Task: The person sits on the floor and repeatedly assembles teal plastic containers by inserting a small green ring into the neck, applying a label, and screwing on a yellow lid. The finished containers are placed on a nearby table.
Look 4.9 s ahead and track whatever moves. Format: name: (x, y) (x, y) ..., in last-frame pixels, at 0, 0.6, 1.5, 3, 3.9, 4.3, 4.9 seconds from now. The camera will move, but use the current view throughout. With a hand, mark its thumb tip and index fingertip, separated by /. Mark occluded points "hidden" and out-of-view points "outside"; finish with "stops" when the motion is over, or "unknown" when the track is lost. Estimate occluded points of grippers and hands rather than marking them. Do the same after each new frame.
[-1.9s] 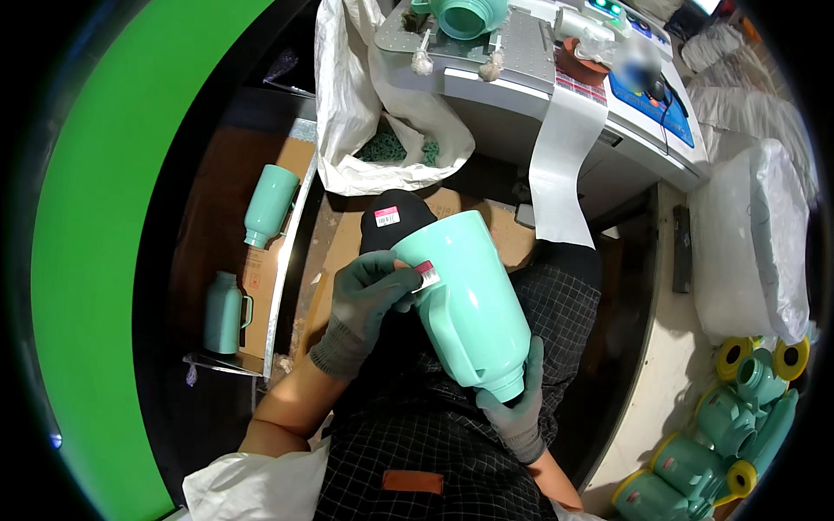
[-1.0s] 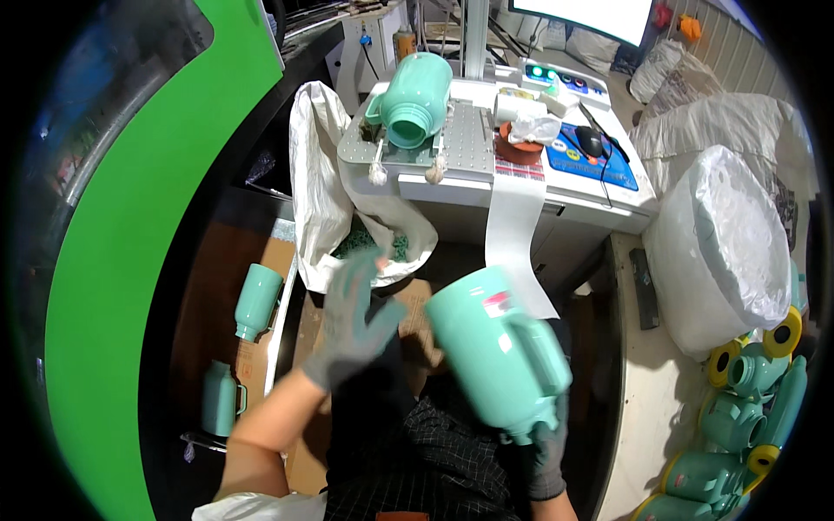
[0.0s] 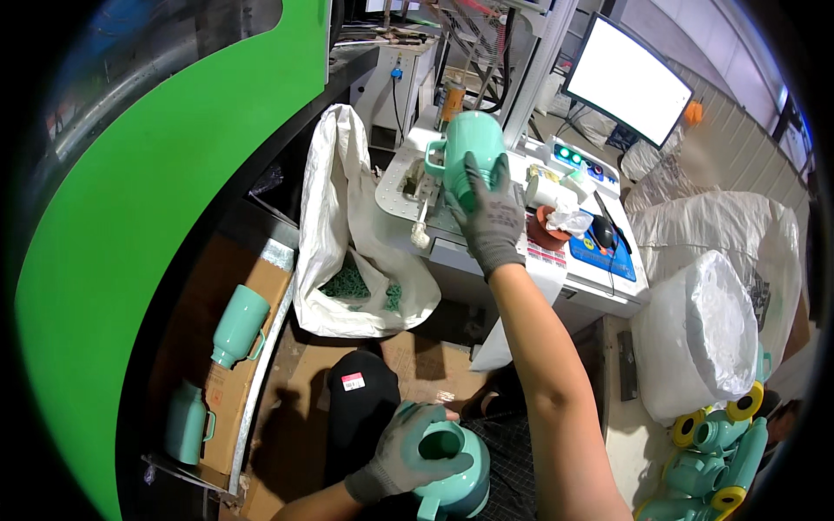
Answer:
teal plastic jug: (450, 469) (464, 470) (477, 489) (539, 482) hidden (734, 468) hidden
left hand: (465, 465)/(453, 418) (428, 464)/(430, 409) (458, 447)/(471, 396) (443, 473)/(449, 449) (526, 468)/(538, 435) (509, 305)/(480, 274) (523, 297)/(510, 297)
right hand: (453, 200)/(468, 155) (446, 295)/(463, 250) unknown

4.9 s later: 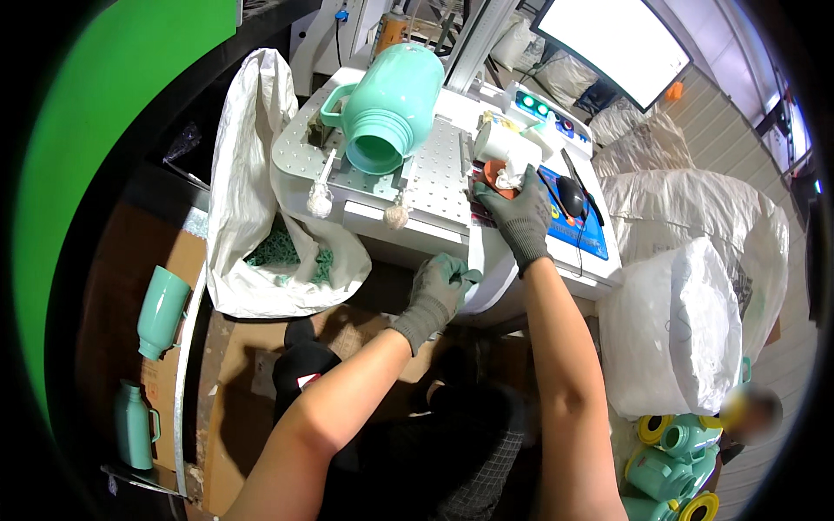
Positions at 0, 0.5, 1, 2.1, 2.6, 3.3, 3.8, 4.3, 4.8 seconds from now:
teal plastic jug: (134, 426) (134, 426) (134, 426) (134, 426) (154, 443) (112, 445) outside outside (377, 519)
long strip of pink labels: (490, 260) (490, 301) (469, 307) (471, 289) stops
small teal plastic sprue: hidden hidden hidden hidden hidden (77, 408) outside outside outside
left hand: (474, 276)/(458, 276) (451, 399)/(433, 398) (416, 390)/(398, 370) (137, 398)/(129, 373) (155, 399)/(144, 379) (92, 437)/(81, 424) outside/(427, 515) outside/(485, 484) outside/(463, 485)
right hand: (475, 191)/(531, 169) (491, 185)/(525, 169) (498, 309)/(545, 276) (427, 343)/(449, 314) (375, 488)/(381, 461) (365, 489)/(365, 468) outside/(446, 466) outside outside

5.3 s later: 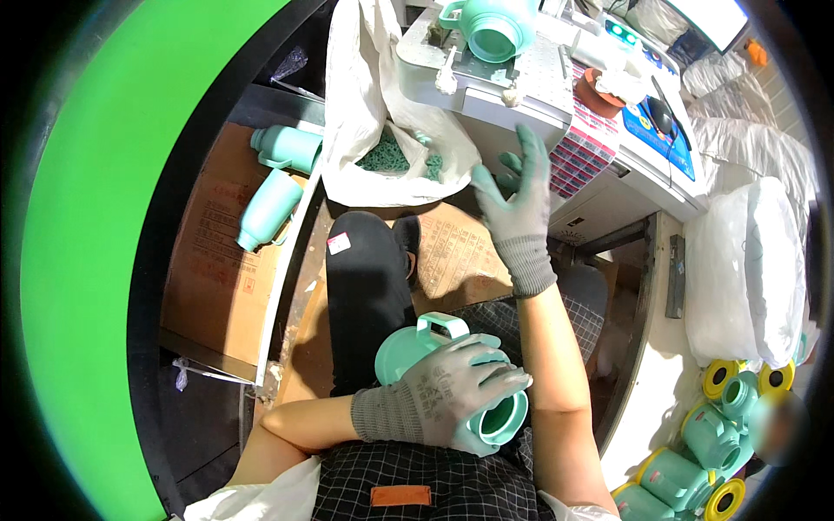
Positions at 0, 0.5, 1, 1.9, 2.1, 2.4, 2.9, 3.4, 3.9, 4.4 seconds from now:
teal plastic jug: (446, 380) (488, 360) (511, 360) (492, 366) (482, 365) (471, 371) (487, 387) (524, 344) (474, 311) (477, 312)
white plastic ring: hidden hidden (619, 330) (509, 363) (501, 363) (490, 364) hidden hidden hidden hidden
left hand: (497, 441)/(529, 375) (468, 378)/(518, 320) (501, 370)/(536, 282) (492, 390)/(503, 359) (489, 347)/(506, 322) (490, 344)/(504, 330) (539, 355)/(559, 311) (436, 273)/(415, 234) (379, 238)/(367, 233) (382, 245)/(364, 232)
right hand: (477, 177)/(519, 131) (652, 393)/(658, 393) (637, 339)/(642, 322) (485, 406)/(509, 377) (474, 383)/(502, 360) (472, 393)/(497, 377) (503, 428)/(535, 412) (566, 428)/(575, 376) (475, 399)/(537, 345) (474, 399)/(538, 347)

